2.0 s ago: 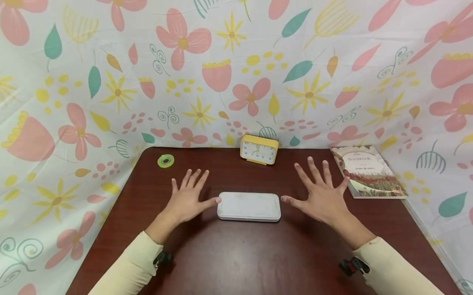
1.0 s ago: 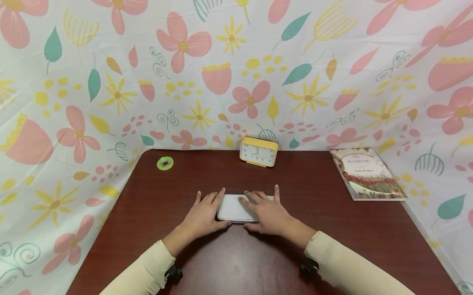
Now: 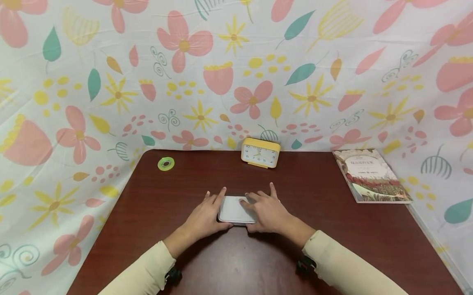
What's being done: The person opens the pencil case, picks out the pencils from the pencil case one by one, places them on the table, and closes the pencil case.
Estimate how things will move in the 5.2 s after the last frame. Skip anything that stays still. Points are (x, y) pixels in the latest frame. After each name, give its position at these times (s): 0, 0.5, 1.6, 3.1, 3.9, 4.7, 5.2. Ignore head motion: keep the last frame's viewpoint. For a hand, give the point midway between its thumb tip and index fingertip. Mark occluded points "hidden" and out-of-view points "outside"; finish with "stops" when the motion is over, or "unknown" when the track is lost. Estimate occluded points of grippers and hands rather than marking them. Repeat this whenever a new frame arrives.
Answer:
right hand: (251, 215) (251, 208) (273, 186) (271, 204) (244, 205) stops

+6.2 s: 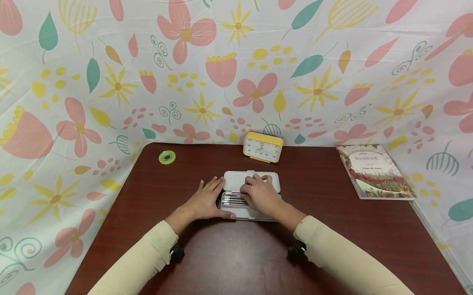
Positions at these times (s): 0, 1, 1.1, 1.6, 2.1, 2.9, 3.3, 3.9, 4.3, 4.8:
red pencil: (254, 193) (300, 186) (305, 187) (316, 189) stops
right hand: (248, 196) (293, 187) (299, 187) (312, 189) (312, 188) (312, 189) (313, 189) (291, 188) (264, 196) (252, 199)

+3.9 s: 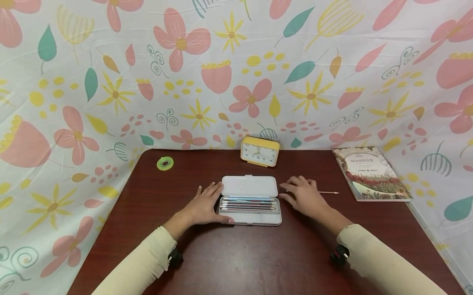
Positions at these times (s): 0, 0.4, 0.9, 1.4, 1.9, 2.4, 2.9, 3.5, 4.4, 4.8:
dark green pencil: hidden hidden hidden hidden hidden (250, 202) (250, 199) (254, 197) (292, 191) (305, 192)
right hand: (288, 191) (261, 200) (250, 203) (248, 205) (246, 206) (244, 205) (243, 204) (252, 200) (287, 191) (301, 192)

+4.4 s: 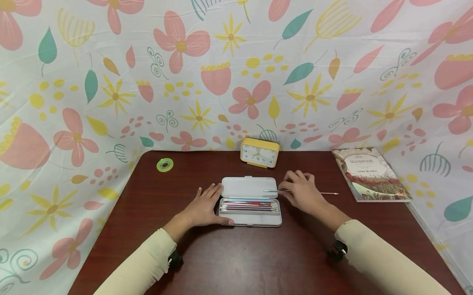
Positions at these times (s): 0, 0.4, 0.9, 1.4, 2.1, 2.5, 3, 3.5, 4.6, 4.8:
dark green pencil: (292, 192) (305, 193) (313, 194) stops
right hand: (287, 192) (301, 193) (309, 194) (309, 194) (307, 193) (289, 195) (266, 204) (261, 203) stops

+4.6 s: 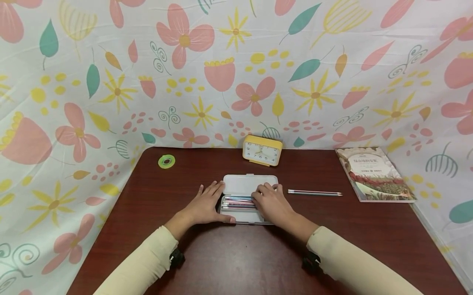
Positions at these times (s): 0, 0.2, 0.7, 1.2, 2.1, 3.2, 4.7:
light blue pencil: (250, 198) (250, 198) (250, 198) (250, 198) (251, 199) (257, 196) (312, 192)
right hand: (261, 199) (261, 200) (261, 201) (258, 203) (247, 203) (254, 198) (308, 192)

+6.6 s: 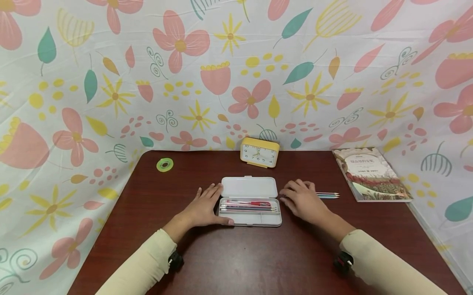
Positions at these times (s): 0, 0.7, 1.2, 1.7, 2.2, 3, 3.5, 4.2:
pale pink pencil: hidden hidden hidden hidden hidden (249, 203) (252, 199) (272, 196)
right hand: (288, 198) (259, 210) (255, 208) (252, 208) (243, 208) (241, 207) (247, 202) (267, 197)

